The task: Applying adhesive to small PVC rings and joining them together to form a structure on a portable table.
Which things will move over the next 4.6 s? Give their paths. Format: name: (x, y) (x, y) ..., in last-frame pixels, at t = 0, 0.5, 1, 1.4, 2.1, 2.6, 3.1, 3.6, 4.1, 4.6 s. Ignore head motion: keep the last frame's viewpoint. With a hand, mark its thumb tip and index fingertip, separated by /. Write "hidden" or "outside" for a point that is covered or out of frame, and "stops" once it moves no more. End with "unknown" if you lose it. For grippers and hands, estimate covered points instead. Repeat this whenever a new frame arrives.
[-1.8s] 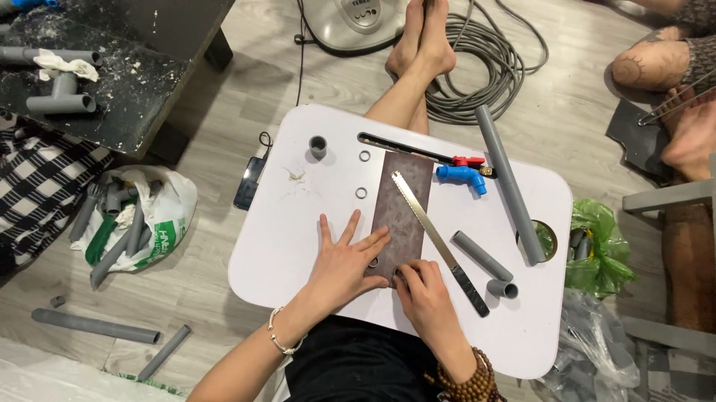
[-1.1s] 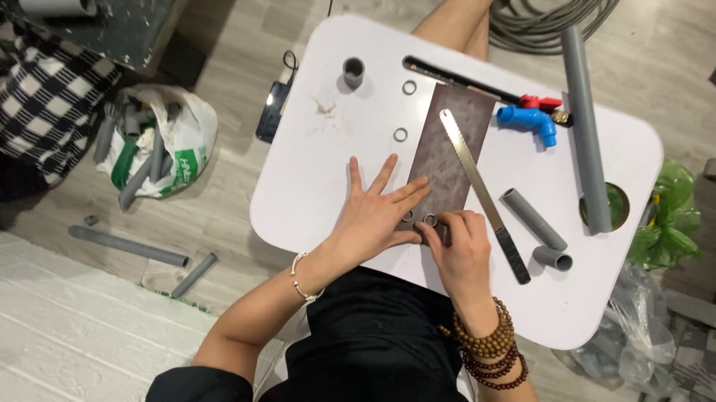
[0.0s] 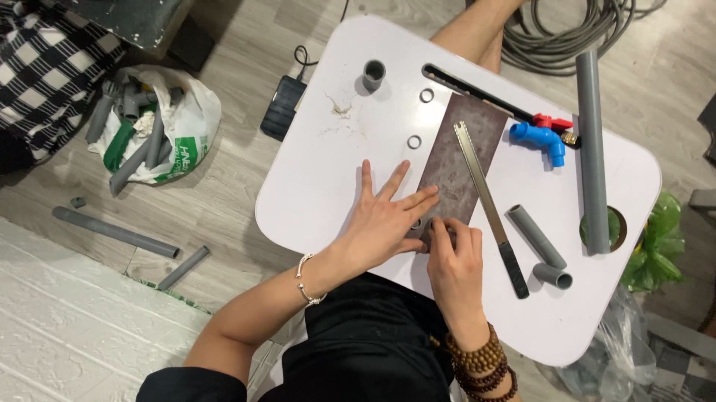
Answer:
small grey PVC ring: (433, 227) hidden hidden hidden hidden hidden hidden (448, 222) (444, 220) (438, 237)
right hand: (431, 236)/(434, 218) (431, 233)/(434, 212) (431, 251)/(436, 222) (434, 242)/(439, 216) (445, 229)/(444, 215) (446, 242)/(449, 216) (439, 244)/(443, 226) (443, 225)/(448, 215) (446, 229)/(450, 220) (436, 246)/(440, 230)

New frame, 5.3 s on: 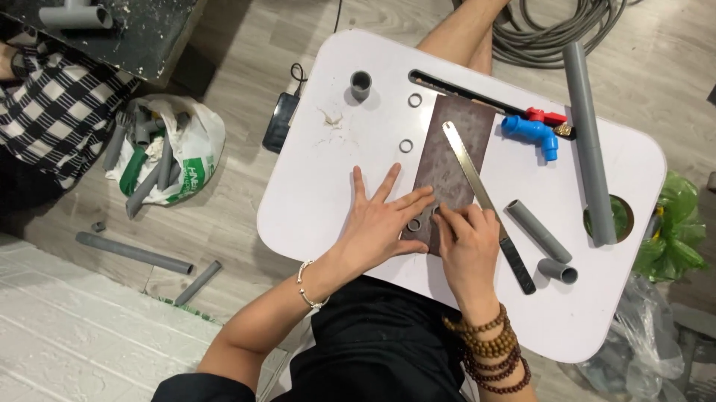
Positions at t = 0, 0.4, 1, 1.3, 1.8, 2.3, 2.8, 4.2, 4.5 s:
small grey PVC ring: (436, 211) (442, 204) (436, 228) (434, 231) (441, 230) (441, 229) (442, 228) (437, 217) (441, 222)
left hand: (423, 253)/(430, 197) (423, 252)/(429, 195) (421, 254)/(425, 197) (420, 254)/(426, 197) (422, 254)/(427, 197) (423, 257)/(427, 201) (423, 259)/(428, 203) (426, 256)/(423, 196) (408, 239)/(407, 207)
right hand: (435, 214)/(438, 209) (437, 207)/(443, 202) (430, 230)/(437, 226) (432, 236)/(433, 224) (436, 234)/(446, 222) (444, 244)/(442, 224) (441, 227)/(442, 218) (432, 224)/(442, 206) (436, 226)/(444, 215)

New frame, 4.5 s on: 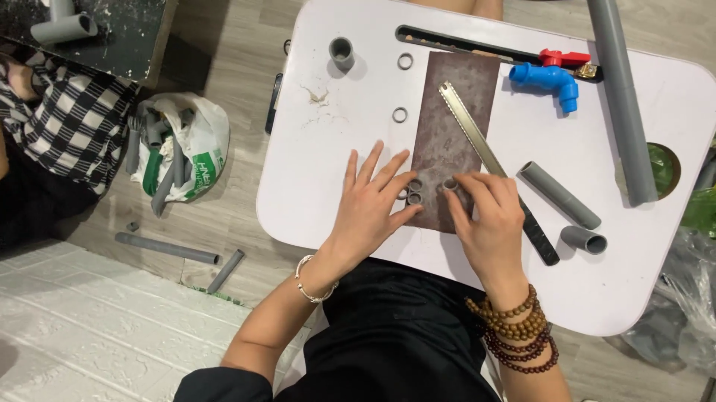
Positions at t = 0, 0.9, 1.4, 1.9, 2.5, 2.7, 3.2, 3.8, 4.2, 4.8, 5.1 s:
small grey PVC ring: (451, 184) (477, 290) (474, 300) (468, 280) (447, 193) (450, 195) hidden hidden hidden hidden hidden
cluster of three joined grey PVC rings: (411, 192) (436, 277) (438, 287) (425, 233) (409, 186) (409, 203) (413, 212) stops
left hand: (419, 206)/(415, 172) (446, 295)/(439, 279) (447, 308)/(444, 290) (438, 256)/(428, 203) (426, 189)/(425, 164) (433, 201)/(433, 173) (437, 213)/(437, 176) (440, 218)/(441, 177) (443, 215)/(444, 173) stops
right hand: (446, 189)/(453, 177) (475, 293)/(499, 286) (474, 311)/(492, 300) (466, 296)/(485, 259) (448, 199)/(452, 186) (451, 206)/(452, 190) (457, 210)/(454, 194) (462, 209)/(461, 193) (471, 198)/(471, 186) (476, 191)/(474, 179) (482, 191)/(480, 181)

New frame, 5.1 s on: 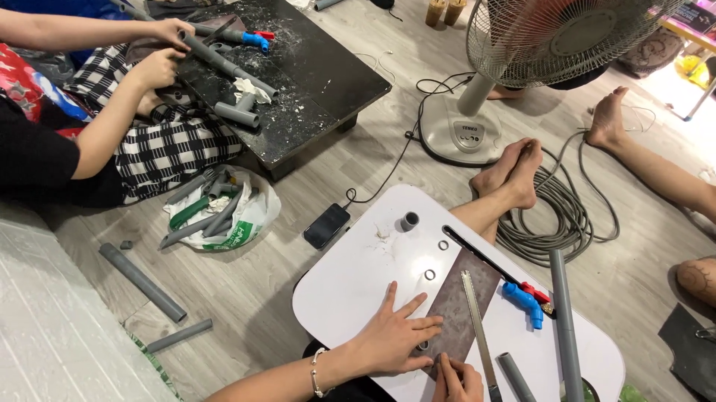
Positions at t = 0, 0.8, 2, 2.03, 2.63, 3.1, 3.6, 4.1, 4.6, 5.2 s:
left hand: (432, 363)/(438, 330) (432, 365)/(438, 334) (406, 378)/(423, 391) (411, 367)/(430, 380) (240, 193)/(286, 219) (165, 181)/(207, 189) (427, 366)/(443, 330) (428, 369)/(443, 328) (427, 370)/(443, 328) (423, 374)/(442, 331)

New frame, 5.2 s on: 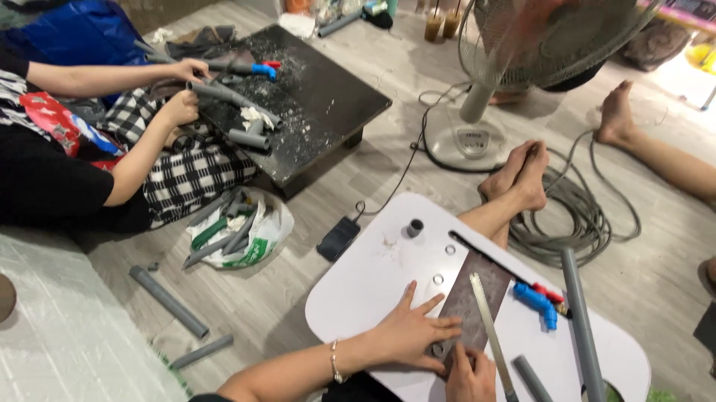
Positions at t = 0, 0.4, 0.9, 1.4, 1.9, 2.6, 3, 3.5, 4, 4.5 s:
right hand: (456, 361)/(454, 348) (456, 365)/(455, 349) (455, 367)/(459, 344) (452, 362)/(460, 333) (452, 360)/(461, 334) (453, 374)/(455, 361) (458, 370)/(458, 353) (458, 373)/(458, 349) (460, 374)/(462, 351) (461, 373)/(463, 345)

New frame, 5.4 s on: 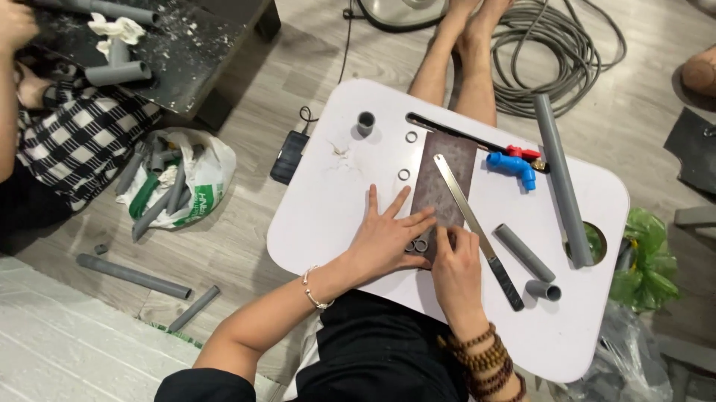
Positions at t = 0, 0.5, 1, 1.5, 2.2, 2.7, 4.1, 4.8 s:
right hand: (439, 248)/(437, 226) (441, 235)/(438, 222) (444, 232)/(441, 219) (435, 259)/(437, 245) (438, 254)/(438, 235) (432, 261)/(439, 246) stops

